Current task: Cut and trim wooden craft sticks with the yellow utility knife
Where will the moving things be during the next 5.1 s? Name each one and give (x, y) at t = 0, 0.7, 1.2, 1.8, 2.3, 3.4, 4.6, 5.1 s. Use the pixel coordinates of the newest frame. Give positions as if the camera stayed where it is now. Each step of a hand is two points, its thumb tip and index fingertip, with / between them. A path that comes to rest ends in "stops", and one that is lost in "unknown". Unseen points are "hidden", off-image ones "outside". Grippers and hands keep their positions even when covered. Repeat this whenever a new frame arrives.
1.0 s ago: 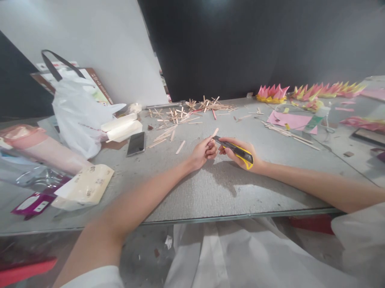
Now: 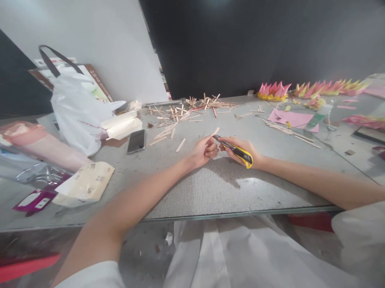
yellow and black utility knife: (237, 150) (236, 145) (236, 141) (237, 138) (237, 137) (236, 140) (237, 144) (247, 132)
right hand: (226, 150)/(218, 141) (226, 147)/(219, 138) (229, 141)/(221, 134) (229, 137)/(221, 131) (230, 136)/(221, 131) (229, 141)/(222, 132) (228, 145)/(219, 136) (239, 132)/(237, 119)

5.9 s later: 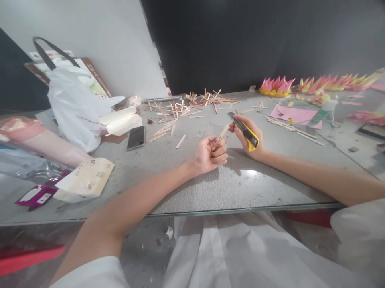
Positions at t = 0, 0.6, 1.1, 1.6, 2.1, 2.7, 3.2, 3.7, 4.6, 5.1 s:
yellow and black utility knife: (245, 130) (245, 130) (238, 142) (238, 143) (237, 143) (238, 144) (237, 146) (237, 144) (235, 145) (240, 141)
wooden craft stick: (222, 134) (224, 137) (223, 142) (223, 143) (224, 143) (226, 147) (224, 144) (222, 140) (222, 143) (218, 136)
left hand: (218, 136)/(212, 147) (219, 137)/(214, 148) (223, 140)/(215, 151) (222, 142)/(216, 152) (224, 144)/(220, 153) (229, 151)/(227, 155) (231, 151)/(228, 155) (230, 149)/(227, 152) (229, 149)/(226, 153) (226, 139)/(226, 146)
right hand: (236, 130)/(234, 119) (236, 130)/(233, 124) (231, 147)/(222, 141) (228, 147)/(223, 143) (224, 145)/(225, 144) (225, 146)/(227, 147) (226, 147)/(226, 146) (224, 145)/(225, 144) (222, 146)/(225, 146) (227, 139)/(227, 138)

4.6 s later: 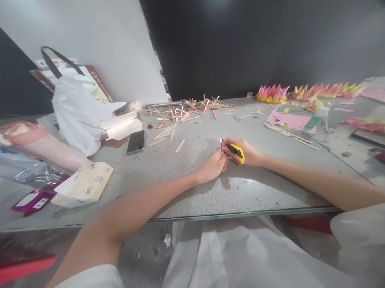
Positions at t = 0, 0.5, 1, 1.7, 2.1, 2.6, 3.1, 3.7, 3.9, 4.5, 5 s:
yellow and black utility knife: (233, 150) (239, 145) (236, 147) (234, 149) (233, 150) (234, 150) (240, 146) (240, 142) (242, 140) (251, 158) (247, 159)
wooden craft stick: (221, 147) (217, 141) (221, 143) (222, 145) (222, 144) (212, 141) (221, 140) (226, 146) (228, 144) (213, 139) (213, 139)
left hand: (228, 154)/(225, 158) (225, 144)/(225, 151) (225, 150)/(226, 155) (225, 153)/(225, 158) (225, 153)/(225, 158) (219, 142)/(219, 149) (226, 146)/(224, 155) (232, 156)/(223, 165) (230, 149)/(231, 160) (217, 147)/(220, 152) (217, 148)/(221, 152)
right hand: (221, 151)/(224, 151) (225, 144)/(225, 143) (225, 150)/(221, 145) (224, 150)/(224, 147) (224, 150)/(224, 147) (222, 151)/(223, 149) (226, 145)/(226, 144) (228, 146)/(225, 145) (227, 141)/(230, 145) (241, 154)/(229, 148) (237, 157)/(224, 149)

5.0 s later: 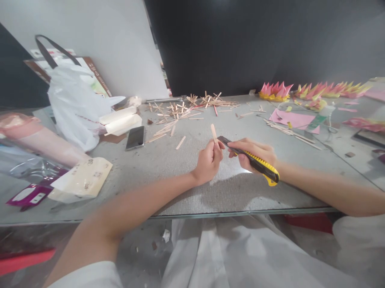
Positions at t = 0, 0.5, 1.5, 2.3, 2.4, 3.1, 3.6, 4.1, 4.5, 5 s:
yellow and black utility knife: (250, 158) (248, 158) (247, 150) (247, 138) (247, 137) (252, 135) (246, 148) (245, 150) (248, 143) (246, 137)
right hand: (240, 155)/(227, 147) (238, 155)/(226, 147) (235, 147)/(223, 140) (239, 135)/(226, 131) (239, 134)/(226, 131) (246, 132)/(230, 129) (236, 145)/(224, 139) (235, 146)/(223, 140) (238, 139)/(228, 134) (239, 133)/(225, 131)

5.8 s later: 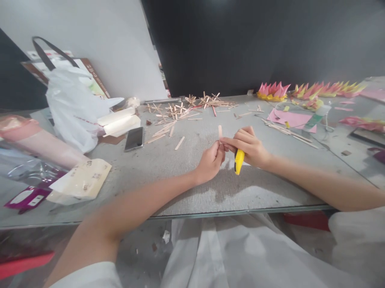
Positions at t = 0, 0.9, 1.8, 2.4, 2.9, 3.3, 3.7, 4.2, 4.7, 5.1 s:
yellow and black utility knife: (239, 156) (236, 154) (245, 134) (245, 137) (244, 135) (241, 145) (240, 142) (238, 136) (247, 127) (237, 138)
wooden craft stick: (220, 137) (222, 138) (227, 140) (225, 142) (223, 145) (223, 146) (223, 144) (219, 145) (227, 166) (227, 166)
left hand: (224, 144)/(224, 153) (225, 147)/(225, 155) (227, 147)/(227, 158) (226, 144)/(221, 157) (225, 142)/(219, 157) (223, 146)/(220, 160) (223, 143)/(219, 156) (217, 136)/(211, 148) (228, 159)/(222, 146) (225, 161)/(222, 141)
right hand: (228, 148)/(218, 142) (226, 145)/(225, 147) (225, 139)/(231, 145) (223, 142)/(229, 146) (225, 136)/(231, 141) (224, 144)/(225, 140) (226, 140)/(225, 142) (226, 141)/(228, 142) (233, 121)/(248, 130) (226, 130)/(239, 138)

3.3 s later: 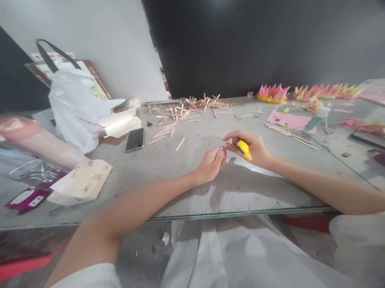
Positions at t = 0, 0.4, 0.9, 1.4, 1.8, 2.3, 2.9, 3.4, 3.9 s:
yellow and black utility knife: (242, 146) (240, 143) (239, 137) (248, 128) (238, 139) (236, 141) (235, 141) (232, 140) (230, 140)
wooden craft stick: (223, 147) (223, 145) (219, 146) (227, 167) stops
left hand: (224, 147)/(220, 162) (223, 144)/(220, 158) (218, 137)/(211, 149) (228, 161)/(222, 147) (226, 162)/(222, 142) (224, 160)/(222, 144) (224, 161)/(221, 143) (223, 162)/(221, 142) (220, 159)/(221, 144)
right hand: (225, 146)/(225, 141) (226, 141)/(226, 143) (227, 142)/(229, 143) (233, 122)/(249, 131) (227, 131)/(240, 140) (227, 134)/(239, 142) (225, 137)/(238, 144) (221, 142)/(234, 147) (217, 146)/(232, 150)

